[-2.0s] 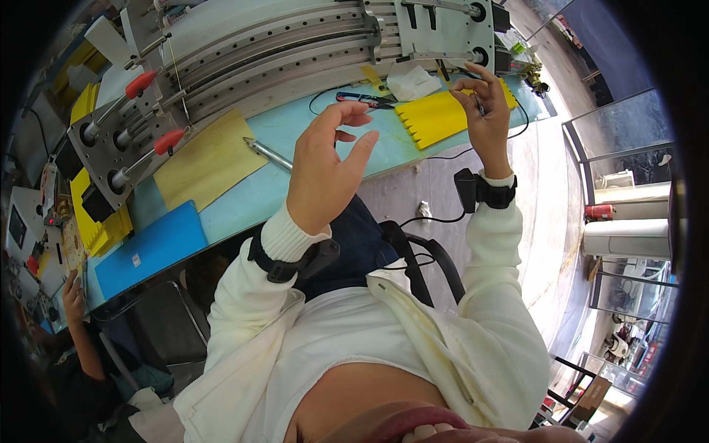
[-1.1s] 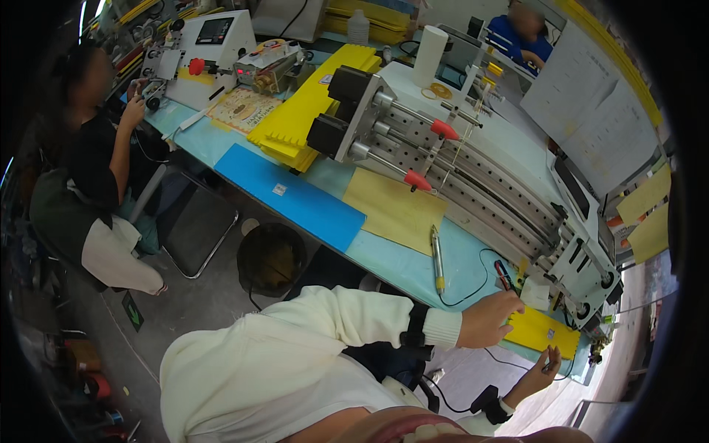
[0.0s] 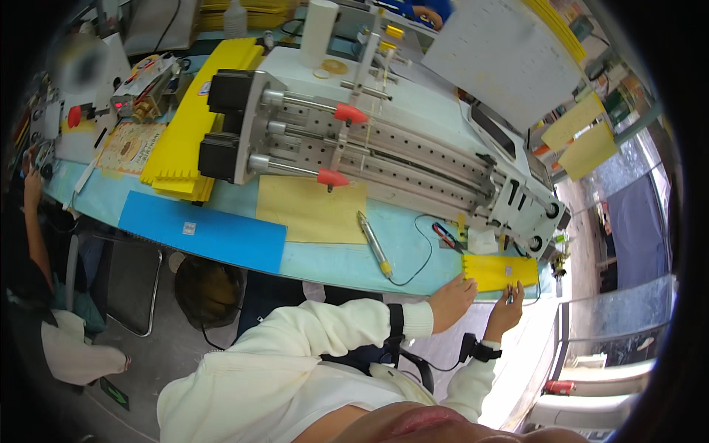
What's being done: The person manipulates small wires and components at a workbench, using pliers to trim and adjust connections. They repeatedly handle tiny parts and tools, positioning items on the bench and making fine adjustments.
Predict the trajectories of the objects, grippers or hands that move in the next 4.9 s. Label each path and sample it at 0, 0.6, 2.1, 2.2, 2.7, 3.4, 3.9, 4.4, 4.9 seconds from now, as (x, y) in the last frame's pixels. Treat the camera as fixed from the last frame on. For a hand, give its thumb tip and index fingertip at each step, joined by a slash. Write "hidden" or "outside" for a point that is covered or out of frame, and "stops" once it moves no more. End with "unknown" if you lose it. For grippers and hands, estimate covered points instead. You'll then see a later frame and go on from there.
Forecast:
dark metal thread snips: (511, 296) (513, 301) hidden hidden hidden hidden (524, 289) (532, 230) (546, 179)
thin yellow thread: hidden hidden hidden hidden hidden hidden (493, 283) (458, 277) (434, 205)
left hand: (459, 305)/(473, 288) (456, 301)/(473, 290) (467, 306)/(466, 301) (468, 310)/(468, 304) (468, 310)/(469, 304) (470, 296)/(468, 289) (487, 291)/(485, 286) (458, 262)/(462, 257) (436, 208)/(441, 204)
right hand: (508, 290)/(519, 282) (506, 291)/(519, 285) (509, 281)/(533, 277) (511, 290)/(534, 289) (513, 291)/(530, 279) (489, 252)/(509, 235) (501, 286)/(515, 262) (505, 227)/(515, 206) (515, 198)/(518, 182)

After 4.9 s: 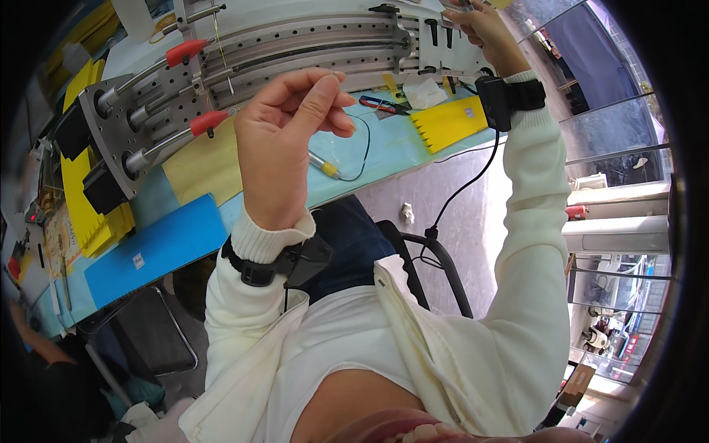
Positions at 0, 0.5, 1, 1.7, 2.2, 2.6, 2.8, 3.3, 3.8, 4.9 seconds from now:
dark metal thread snips: (465, 6) outside outside (428, 103) (480, 45) (502, 75) (486, 70) (339, 38) (281, 33) outside
thin yellow thread: (341, 80) (223, 54) (219, 50) (391, 87) hidden hidden hidden (233, 70) (219, 68) (220, 46)
left hand: (328, 80)/(337, 74) (231, 69)/(244, 58) (210, 75)/(210, 75) (385, 90)/(386, 92) (404, 48)/(384, 23) (299, 71)/(279, 53) (232, 84)/(218, 83) (279, 101)/(279, 129) (272, 132)/(268, 140) (219, 63)/(214, 70)
right hand: (438, 35)/(433, 19) (441, 6)/outside (232, 23)/(239, 17) (407, 84)/(417, 34) (464, 40)/(482, 29) (479, 63)/(490, 52) (460, 58)/(462, 48) (299, 51)/(296, 53) (244, 65)/(253, 64) outside

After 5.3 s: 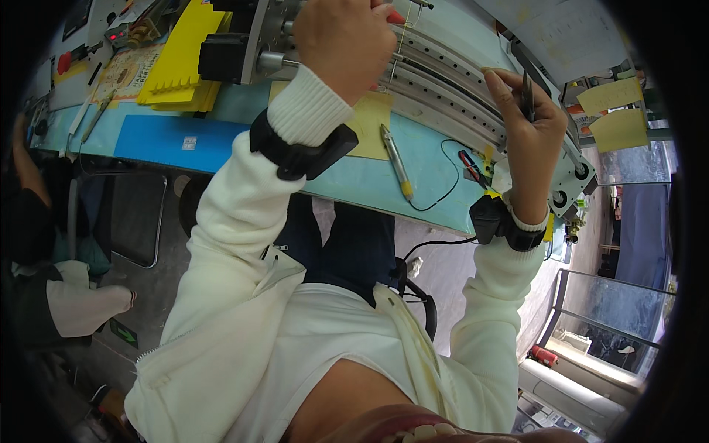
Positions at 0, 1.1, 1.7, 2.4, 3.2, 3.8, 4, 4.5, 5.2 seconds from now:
dark metal thread snips: (526, 96) (457, 82) (474, 133) (401, 219) (414, 241) (427, 202) (428, 167) (396, 127) (375, 208)
thin yellow thread: (406, 46) (405, 92) (406, 101) hidden hidden hidden hidden hidden (298, 198)
left hand: (381, 21)/(369, 35) (397, 109)/(403, 122) (373, 67)/(362, 67) (148, 182)/(157, 210) (316, 124)/(300, 120) (163, 199)/(158, 195) (154, 189)/(147, 179) (321, 183)/(318, 174) (278, 201)/(281, 193)
right hand: (489, 77)/(490, 75) (424, 75)/(430, 76) (437, 117)/(438, 112) (371, 210)/(373, 205) (384, 230)/(385, 225) (399, 193)/(400, 188) (406, 161)/(409, 153) (402, 132)/(395, 119) (344, 199)/(340, 176)

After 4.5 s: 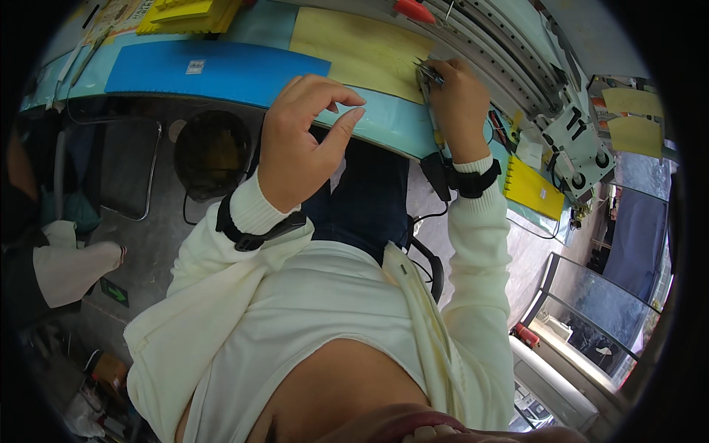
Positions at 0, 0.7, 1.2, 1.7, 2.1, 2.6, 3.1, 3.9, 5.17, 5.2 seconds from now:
dark metal thread snips: (430, 73) (414, 150) (465, 130) (461, 125) (459, 122) (483, 118) (492, 104) (485, 69) (467, 94) (467, 95)
silver soldering pen with yellow end: (430, 109) (430, 109) (430, 109) (438, 109) (444, 109) (470, 98) (480, 86) (459, 75) (444, 95) (444, 95)
thin yellow thread: hidden (324, 131) (350, 100) (383, 64) (412, 35) (426, 30) (439, 26) (433, 49) (432, 34) (432, 33)
left hand: (356, 114)/(354, 103) (298, 133)/(302, 125) (152, 154)/(147, 153) (474, 128)/(478, 99) (410, 75)/(407, 60) (404, 27)/(392, 2) (434, 9)/(431, 6) (422, 53)/(421, 53) (413, 49)/(418, 45) (412, 50)/(418, 44)
right hand: (436, 80)/(429, 65) (377, 138)/(377, 110) (438, 113)/(437, 105) (414, 111)/(439, 98) (437, 113)/(451, 111) (454, 102)/(458, 83) (468, 81)/(471, 65) (443, 43)/(447, 28) (435, 77)/(432, 54) (435, 76)/(432, 54)

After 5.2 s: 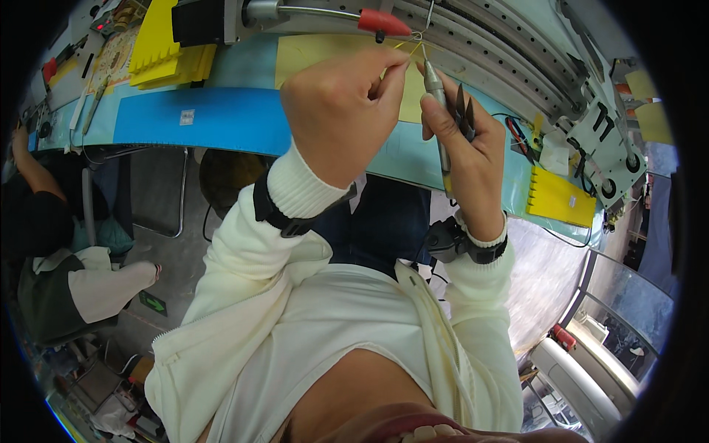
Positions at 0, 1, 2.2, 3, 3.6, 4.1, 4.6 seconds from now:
dark metal thread snips: (464, 115) (473, 124) (515, 7) (498, 36) (486, 21) (508, 78) (425, 127)
silver soldering pen with yellow end: (440, 117) (448, 120) (482, 22) (482, 41) (466, 34) (485, 77) (420, 119)
left hand: (393, 71)/(398, 64) (396, 68)/(398, 57) outside outside outside outside (339, 71)/(343, 36)
right hand: (422, 101)/(421, 69) (427, 107)/(431, 71) outside (447, 17)/(451, 8) (448, 10)/outside (468, 65)/(465, 20) (410, 138)/(415, 97)

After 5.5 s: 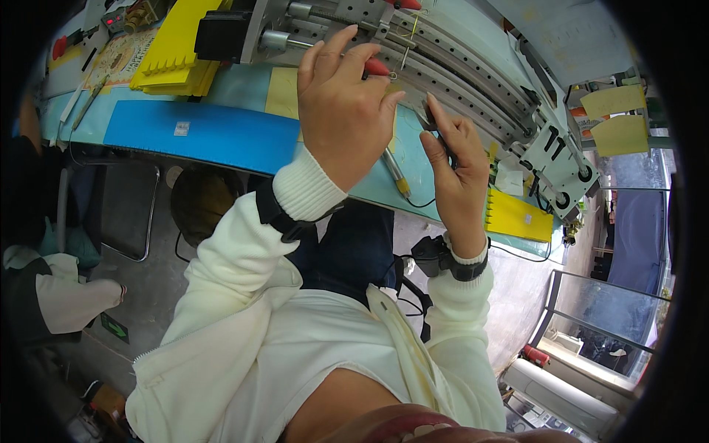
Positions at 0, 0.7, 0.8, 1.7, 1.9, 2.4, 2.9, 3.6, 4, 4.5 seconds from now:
dark metal thread snips: (433, 128) (408, 93) (406, 90) (406, 86) (425, 86) (486, 64) (439, 29) (434, 25) stops
left hand: (387, 91)/(389, 83) (402, 57)/(397, 56) (408, 57)/(402, 57) (394, 81)/(392, 78) (391, 63)/(392, 69) (418, 53)/(414, 41) (415, 12)/(410, 8) (423, 12)/(415, 17) (424, 14)/(415, 17) outside
right hand: (423, 138)/(430, 98) (412, 114)/(411, 86) (411, 114)/(409, 86) (413, 112)/(408, 82) (427, 110)/(427, 83) (478, 79)/(493, 50) (446, 49)/(445, 25) (440, 46)/(437, 20) (441, 51)/(437, 21) (440, 53)/(436, 20)

